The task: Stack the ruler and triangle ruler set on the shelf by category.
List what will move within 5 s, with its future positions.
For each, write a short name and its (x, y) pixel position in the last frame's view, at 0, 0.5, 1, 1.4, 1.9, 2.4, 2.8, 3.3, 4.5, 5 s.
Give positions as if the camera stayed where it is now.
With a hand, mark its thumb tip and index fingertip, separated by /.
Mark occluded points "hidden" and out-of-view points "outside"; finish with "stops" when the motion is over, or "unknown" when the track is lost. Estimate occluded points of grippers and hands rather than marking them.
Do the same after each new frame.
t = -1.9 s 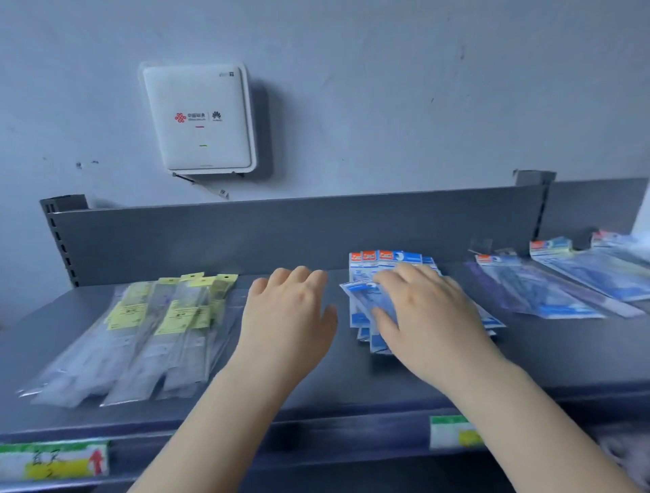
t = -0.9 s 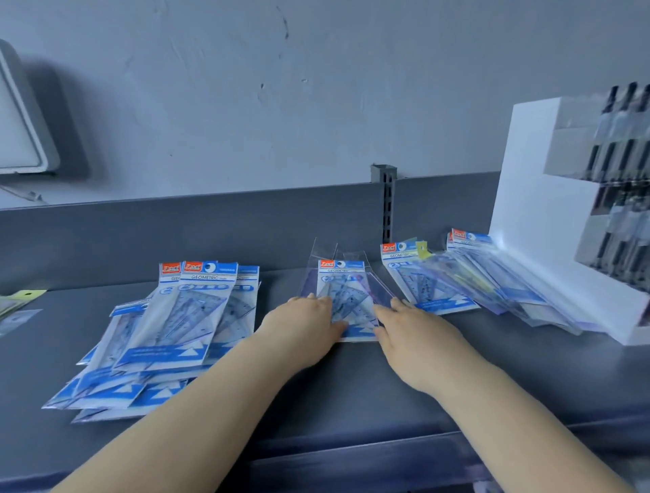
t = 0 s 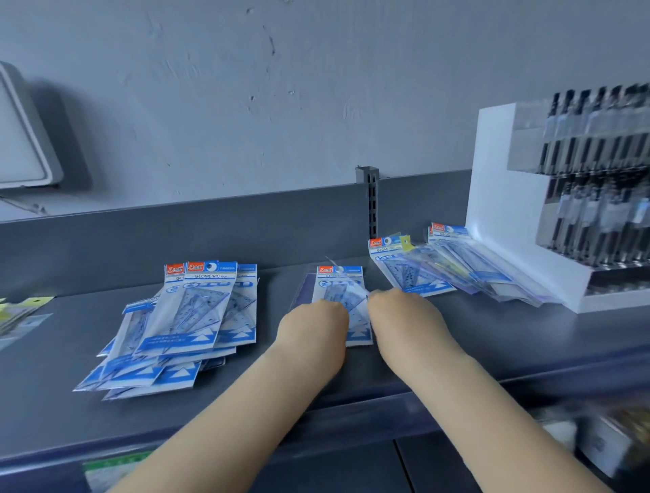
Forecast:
clear ruler in plastic sleeve: (340, 295) (282, 284) (10, 301) outside outside hidden hidden hidden hidden hidden
purple ruler in plastic sleeve: (357, 293) (338, 276) (102, 292) outside outside outside hidden hidden hidden hidden
blue triangle ruler set pack: (342, 304) (342, 304) (342, 304) (342, 304) (342, 304) (342, 304) (342, 304) (342, 304) (359, 306) (314, 263)
purple ruler in plastic sleeve: hidden hidden hidden hidden hidden hidden hidden (434, 258) (429, 254) (391, 257)
left hand: (322, 324)/(329, 325) (274, 322)/(277, 298) (0, 350)/outside outside outside outside (247, 326)/(258, 287) (377, 312)/(359, 296) (379, 308)/(357, 263) (340, 265)/(308, 222)
right hand: (391, 313)/(370, 307) (354, 328)/(352, 287) (115, 358)/(113, 311) outside outside outside/(41, 338) (272, 331)/(295, 311) (418, 285)/(416, 253) (453, 273)/(445, 246) (399, 284)/(385, 255)

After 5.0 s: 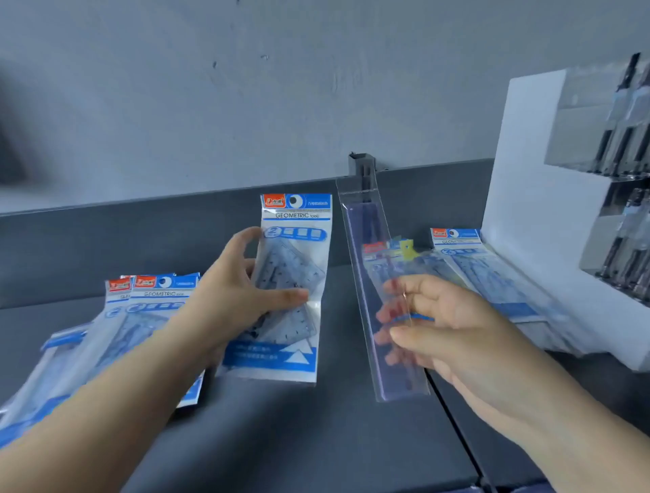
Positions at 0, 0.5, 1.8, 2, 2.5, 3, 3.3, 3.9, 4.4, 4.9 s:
blue triangle ruler set pack: (284, 288) (152, 342) (170, 335) stops
purple ruler in plastic sleeve: (380, 295) (189, 309) outside hidden hidden hidden hidden hidden hidden hidden
purple ruler in plastic sleeve: (290, 318) (290, 318) (290, 318) (290, 318) (290, 318) (337, 299) (340, 300) (349, 276) (258, 300) outside
clear ruler in plastic sleeve: hidden hidden hidden hidden hidden (484, 293) (483, 291) (457, 277) (347, 301) (55, 340)
left hand: (314, 296)/(278, 233) (144, 330)/(94, 232) outside outside (252, 369)/(245, 337) (378, 340)/(355, 326) (363, 317)/(342, 319) (327, 293)/(342, 294) (260, 314)/(262, 284) outside
right hand: (390, 333)/(371, 293) (186, 349)/(188, 267) outside outside (305, 367)/(327, 328) (478, 318)/(489, 293) (464, 317)/(460, 289) (501, 284)/(481, 285) (356, 307)/(343, 268) (22, 371)/(6, 322)

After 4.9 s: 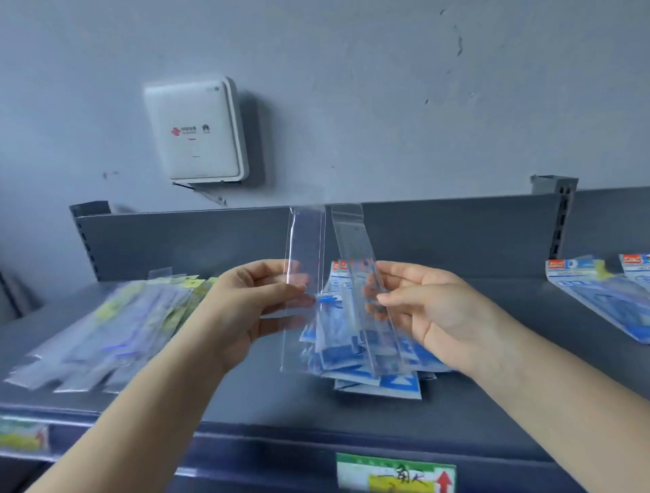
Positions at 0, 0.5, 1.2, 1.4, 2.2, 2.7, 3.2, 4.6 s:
purple ruler in plastic sleeve: (303, 287) (124, 291) (131, 336) hidden hidden hidden hidden hidden
clear ruler in plastic sleeve: (367, 290) (192, 290) (157, 342) hidden hidden hidden hidden hidden
blue triangle ruler set pack: (604, 297) (604, 297) (604, 297) (604, 297) (604, 297) (604, 297) (600, 309) (517, 373)
left hand: (307, 291)/(307, 272) (118, 288)/(120, 271) (169, 270)/(170, 251) (245, 279)/(234, 279) outside outside (646, 335)/(631, 333) (506, 389)/(517, 380)
right hand: (374, 303)/(360, 268) (173, 300)/(170, 267) (212, 270)/(218, 243) (283, 277)/(291, 252) outside outside outside outside

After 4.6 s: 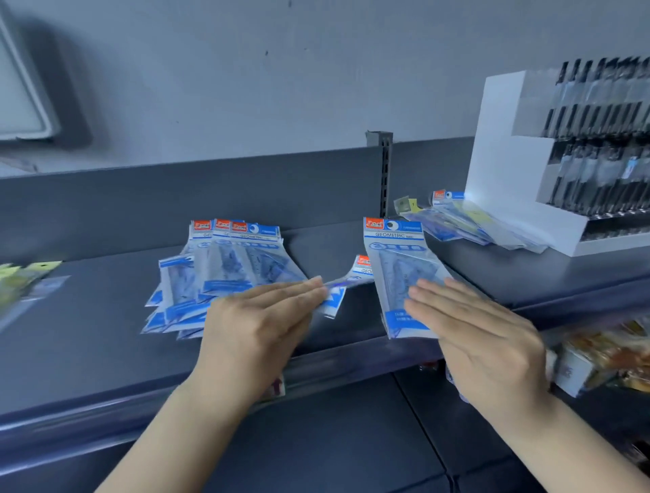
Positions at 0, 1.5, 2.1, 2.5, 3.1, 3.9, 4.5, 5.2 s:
blue triangle ruler set pack: (330, 287) (186, 266) hidden hidden hidden hidden hidden hidden
blue triangle ruler set pack: (408, 280) (217, 262) stops
clear ruler in plastic sleeve: hidden hidden (446, 220) (446, 244) (415, 230) (261, 215) outside outside
ruler with yellow label: (482, 222) (482, 222) (482, 222) (478, 218) (474, 202) (309, 203) (49, 247) outside
left hand: (310, 296)/(323, 290) (378, 252)/(354, 252) (477, 244)/(472, 220) (452, 233)/(439, 241) (420, 235)/(409, 216) (266, 218)/(261, 204) outside outside
right hand: (447, 301)/(414, 296) (418, 232)/(407, 210) (481, 237)/(478, 222) (498, 232)/(492, 204) (495, 222)/(490, 202) (313, 240)/(310, 208) (15, 298)/(7, 260) outside

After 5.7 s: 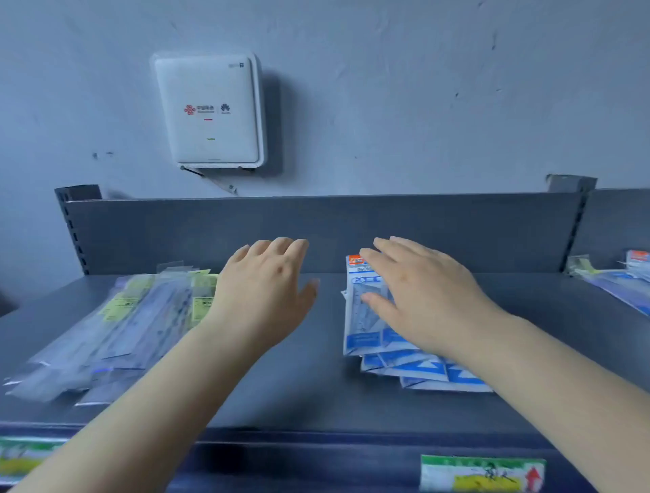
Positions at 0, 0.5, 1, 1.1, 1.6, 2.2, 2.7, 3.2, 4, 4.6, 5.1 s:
clear ruler in plastic sleeve: hidden hidden hidden hidden outside outside (585, 244) (395, 235) (141, 319) hidden hidden
purple ruler in plastic sleeve: hidden hidden hidden outside outside outside (645, 262) (449, 254) (162, 267) (154, 317) hidden
purple ruler in plastic sleeve: hidden hidden hidden outside (643, 324) (628, 317) (628, 317) (628, 317) hidden hidden hidden
left hand: (326, 265)/(309, 234) outside/(607, 277) outside outside outside outside (604, 262)/(618, 254) (417, 238)/(413, 229) (121, 264)/(107, 235) (311, 257)/(301, 231) (603, 283)/(574, 251)
right hand: (356, 282)/(357, 243) outside outside outside outside outside (630, 303)/(641, 247) (439, 274)/(458, 231) (154, 254)/(183, 223) (353, 262)/(350, 231) (632, 290)/(610, 262)

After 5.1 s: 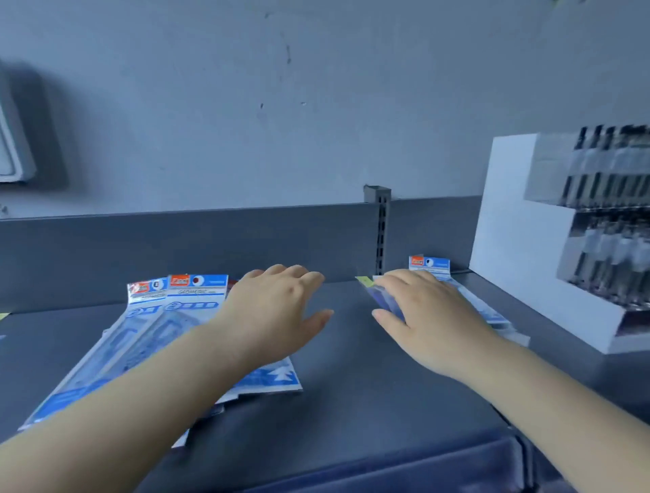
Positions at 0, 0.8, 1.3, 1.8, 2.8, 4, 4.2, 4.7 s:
ruler with yellow label: hidden (408, 308) (391, 311) (399, 306) (82, 276) outside outside hidden
blue triangle ruler set pack: (452, 288) (429, 288) (427, 290) (421, 275) (167, 249) (165, 337) stops
purple ruler in plastic sleeve: hidden (404, 312) (379, 319) stops
left hand: (340, 298)/(333, 265) (425, 308)/(429, 291) (396, 307)/(380, 287) (402, 303)/(376, 283) (6, 284)/outside (25, 334)/(35, 292) (177, 324)/(179, 276) (394, 318)/(378, 280)
right hand: (368, 301)/(366, 273) (436, 307)/(438, 284) (439, 311)/(440, 293) (456, 312)/(438, 279) (190, 297)/(206, 240) (78, 323)/(118, 284) (207, 316)/(232, 281) (417, 302)/(419, 279)

